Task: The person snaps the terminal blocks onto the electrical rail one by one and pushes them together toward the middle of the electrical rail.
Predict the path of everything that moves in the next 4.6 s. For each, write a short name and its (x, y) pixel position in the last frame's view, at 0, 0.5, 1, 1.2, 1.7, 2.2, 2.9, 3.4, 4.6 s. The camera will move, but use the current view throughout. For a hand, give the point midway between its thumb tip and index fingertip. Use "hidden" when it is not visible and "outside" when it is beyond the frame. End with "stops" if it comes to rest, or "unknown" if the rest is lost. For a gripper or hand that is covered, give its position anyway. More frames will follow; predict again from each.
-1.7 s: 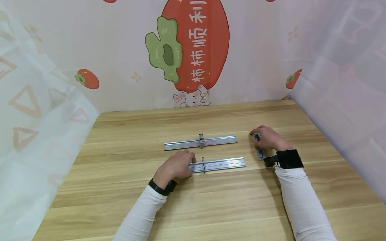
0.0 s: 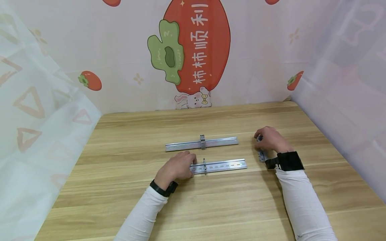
gray terminal block: (260, 138) (259, 134) (251, 130) (243, 131) (223, 138) (217, 139) stops
right hand: (254, 142) (254, 137) (245, 132) (238, 133) (219, 137) (214, 138) stops

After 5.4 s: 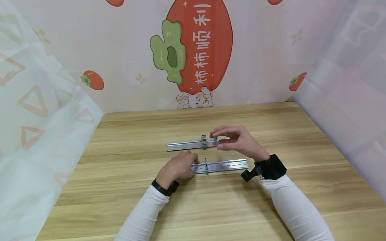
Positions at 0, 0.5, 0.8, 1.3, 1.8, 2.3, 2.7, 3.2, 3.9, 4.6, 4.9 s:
gray terminal block: (217, 141) (217, 142) (216, 142) (216, 142) (215, 143) (214, 145) (213, 149) (211, 155) (213, 161) stops
right hand: (212, 142) (212, 142) (212, 143) (212, 143) (212, 143) (212, 145) (212, 151) (210, 157) (212, 164) stops

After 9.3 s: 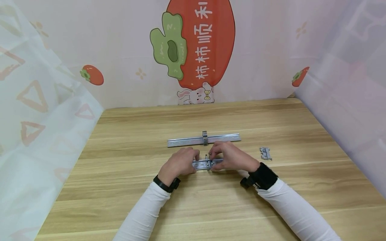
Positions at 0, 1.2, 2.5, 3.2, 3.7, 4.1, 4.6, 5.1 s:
right hand: (208, 167) (206, 167) (210, 162) (231, 149) (246, 147) (254, 148) (255, 153) (254, 152)

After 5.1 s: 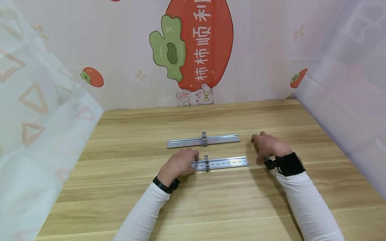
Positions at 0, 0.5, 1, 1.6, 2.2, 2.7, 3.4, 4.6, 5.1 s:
right hand: (253, 153) (255, 154) (256, 154) (253, 149) (254, 149) (255, 149) (253, 148) (252, 147) (247, 144)

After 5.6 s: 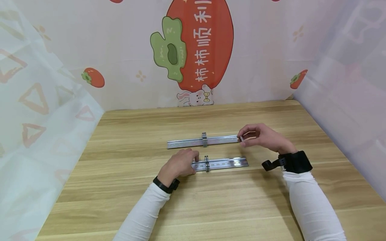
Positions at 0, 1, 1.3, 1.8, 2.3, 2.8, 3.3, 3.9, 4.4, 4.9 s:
gray terminal block: (242, 140) (231, 140) (229, 140) (228, 142) (227, 143) (226, 144) stops
right hand: (238, 141) (229, 143) (226, 144) (226, 145) (226, 146) (224, 147) (223, 146) stops

